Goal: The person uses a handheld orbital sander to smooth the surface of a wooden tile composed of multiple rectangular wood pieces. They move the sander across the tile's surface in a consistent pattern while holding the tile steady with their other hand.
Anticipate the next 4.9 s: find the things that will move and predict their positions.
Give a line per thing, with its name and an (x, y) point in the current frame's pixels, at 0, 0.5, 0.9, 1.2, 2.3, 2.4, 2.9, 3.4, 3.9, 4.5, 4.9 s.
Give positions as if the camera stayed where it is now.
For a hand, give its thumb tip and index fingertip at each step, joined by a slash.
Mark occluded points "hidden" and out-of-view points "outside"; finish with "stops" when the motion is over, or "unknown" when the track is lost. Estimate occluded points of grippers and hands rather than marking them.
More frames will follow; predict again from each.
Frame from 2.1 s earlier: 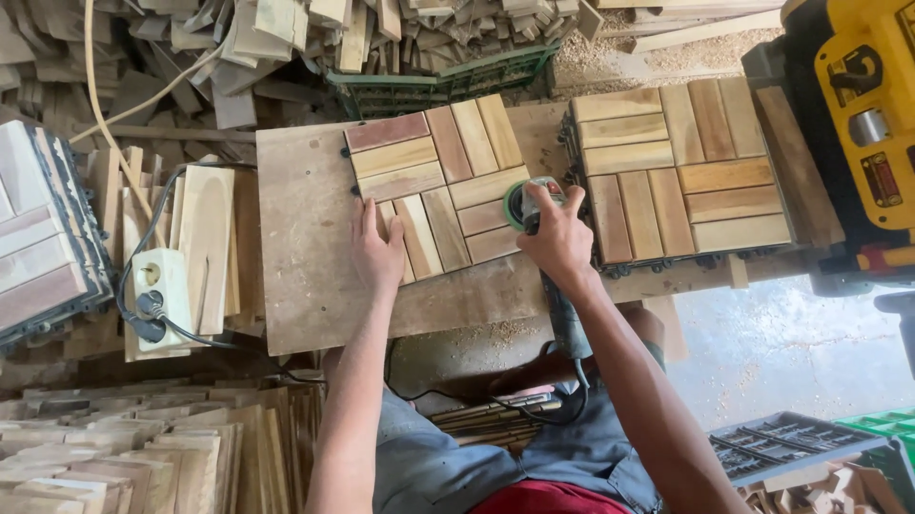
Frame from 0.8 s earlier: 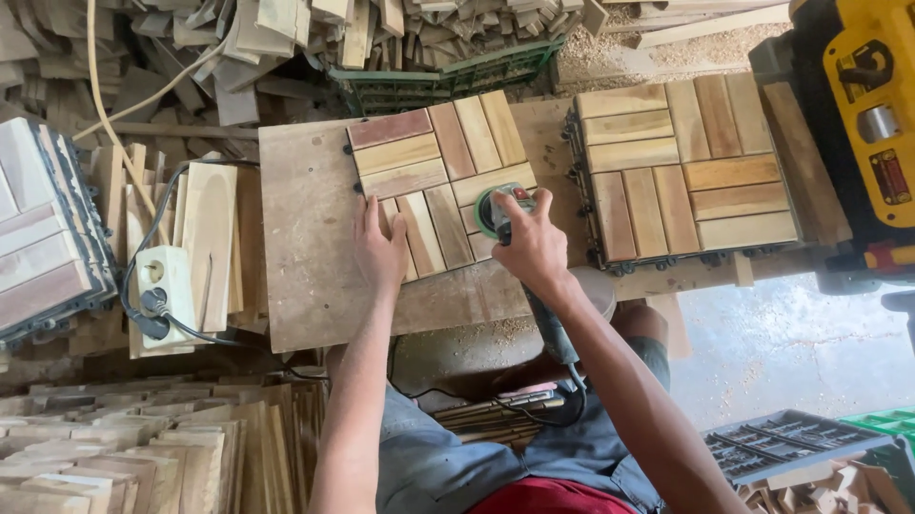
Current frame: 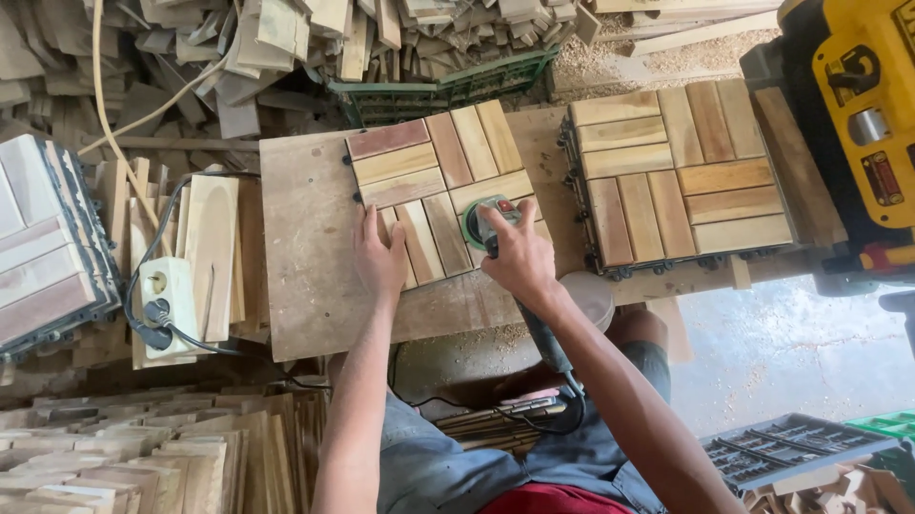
handheld corded sander with green pad: (493, 228) (504, 228) (473, 240) (488, 230) (487, 216) (473, 220) (502, 204) (541, 189) (470, 205) (486, 196) (511, 190)
right hand: (493, 262)/(484, 210) (503, 260)/(496, 209) (475, 273)/(462, 223) (489, 263)/(478, 213) (487, 249)/(479, 200) (470, 253)/(462, 204) (502, 231)/(497, 184) (535, 213)/(540, 170) (465, 236)/(459, 189) (485, 224)/(479, 179) (505, 217)/(507, 169)

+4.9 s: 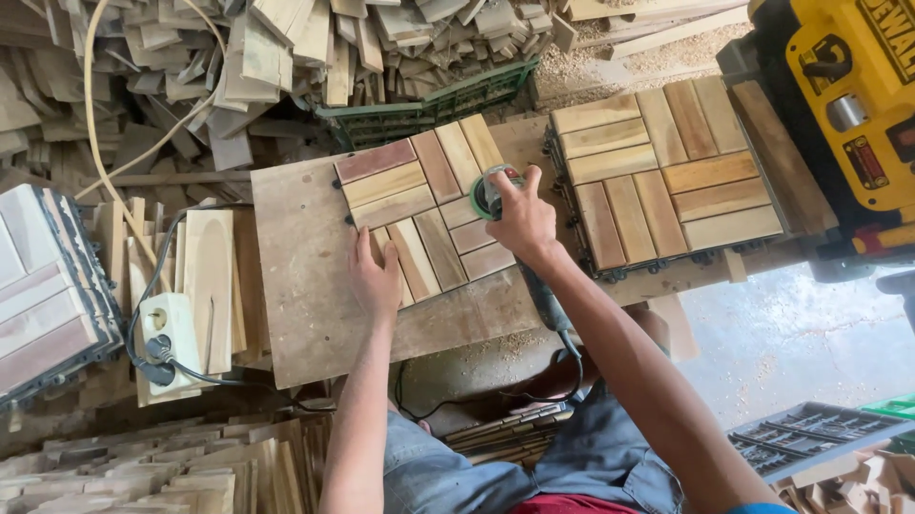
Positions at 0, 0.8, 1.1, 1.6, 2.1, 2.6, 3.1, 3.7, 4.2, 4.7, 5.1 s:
handheld corded sander with green pad: (499, 201) (498, 197) (449, 214) (473, 202) (507, 194) (471, 210) (477, 206) (486, 205) (487, 203) (494, 203) (500, 202)
right hand: (496, 228)/(493, 181) (495, 223)/(492, 179) (450, 243)/(438, 198) (475, 228)/(466, 184) (504, 220)/(500, 174) (471, 238)/(463, 192) (479, 235)/(471, 188) (486, 232)/(479, 184) (487, 232)/(479, 184) (492, 229)/(487, 183) (497, 229)/(494, 182)

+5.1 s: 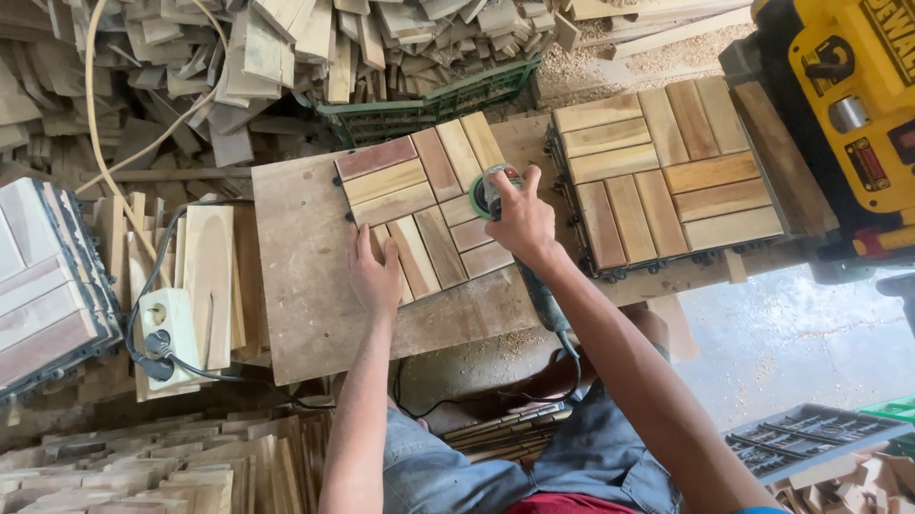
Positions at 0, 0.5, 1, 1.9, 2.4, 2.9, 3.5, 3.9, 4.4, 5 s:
handheld corded sander with green pad: (500, 200) (499, 199) (475, 208) (516, 193) (471, 207) (454, 210) (503, 197) (519, 193) (537, 199) (479, 243)
right hand: (498, 228)/(495, 181) (497, 228)/(493, 180) (474, 235)/(466, 188) (511, 219)/(510, 172) (474, 234)/(465, 190) (459, 239)/(445, 194) (501, 224)/(496, 179) (514, 220)/(512, 174) (532, 224)/(533, 179) (479, 272)/(470, 229)

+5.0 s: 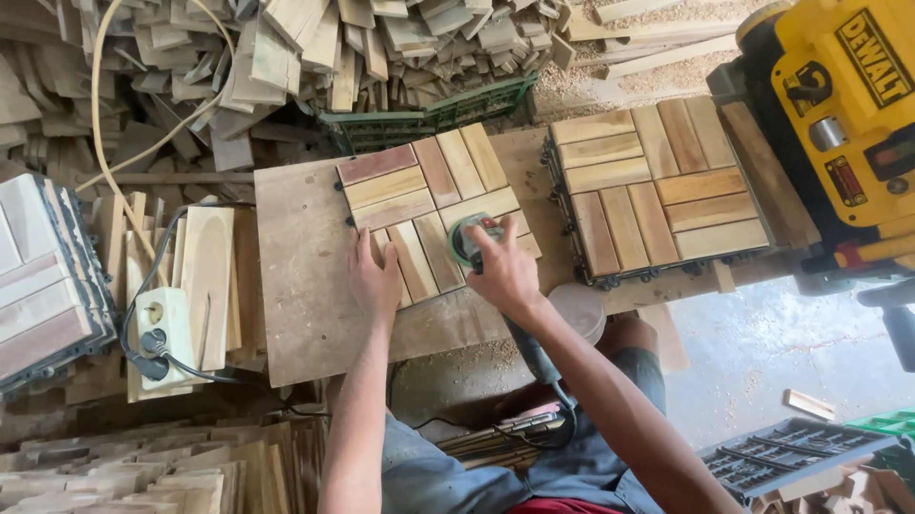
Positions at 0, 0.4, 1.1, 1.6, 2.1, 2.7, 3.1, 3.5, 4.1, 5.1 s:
handheld corded sander with green pad: (478, 248) (469, 243) (521, 229) (532, 226) (533, 228) (471, 246) (502, 235) (519, 231) (500, 235) (508, 229)
right hand: (478, 277)/(470, 234) (470, 273)/(460, 227) (517, 254)/(514, 211) (525, 250)/(528, 206) (527, 254)/(530, 209) (471, 277)/(462, 230) (501, 263)/(495, 218) (516, 259)/(514, 213) (500, 262)/(494, 220) (504, 257)/(501, 212)

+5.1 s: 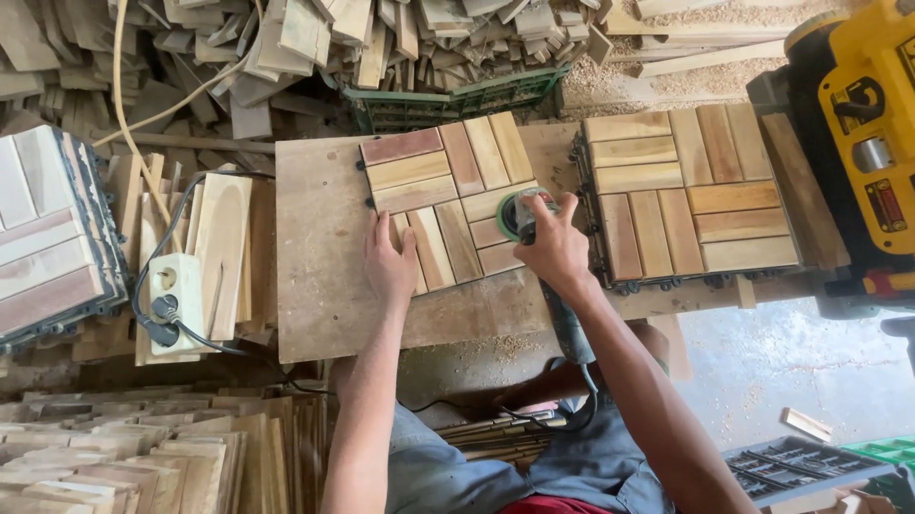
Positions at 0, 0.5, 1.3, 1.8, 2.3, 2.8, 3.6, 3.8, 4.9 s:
handheld corded sander with green pad: (530, 223) (505, 233) (535, 235) (506, 244) (545, 236) (512, 244) (540, 232) (529, 236) (560, 234)
right hand: (524, 251)/(525, 205) (507, 262)/(503, 215) (532, 263)/(533, 218) (508, 273)/(501, 228) (541, 263)/(541, 218) (512, 272)/(508, 226) (538, 262)/(538, 216) (528, 264)/(527, 219) (556, 262)/(559, 216)

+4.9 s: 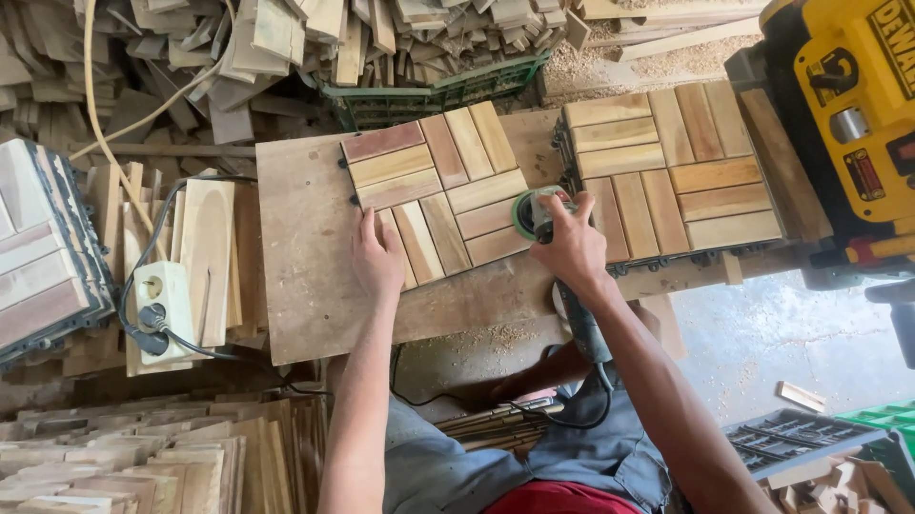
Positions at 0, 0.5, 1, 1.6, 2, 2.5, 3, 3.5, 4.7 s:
handheld corded sander with green pad: (545, 221) (513, 234) (492, 248) (548, 227) (546, 227) (473, 260) (541, 237) (550, 235) (474, 252)
right hand: (542, 249)/(543, 204) (512, 266)/(508, 220) (494, 281)/(485, 233) (544, 256)/(543, 210) (543, 255)/(542, 210) (478, 299)/(463, 251) (537, 269)/(536, 223) (545, 266)/(547, 217) (477, 288)/(463, 241)

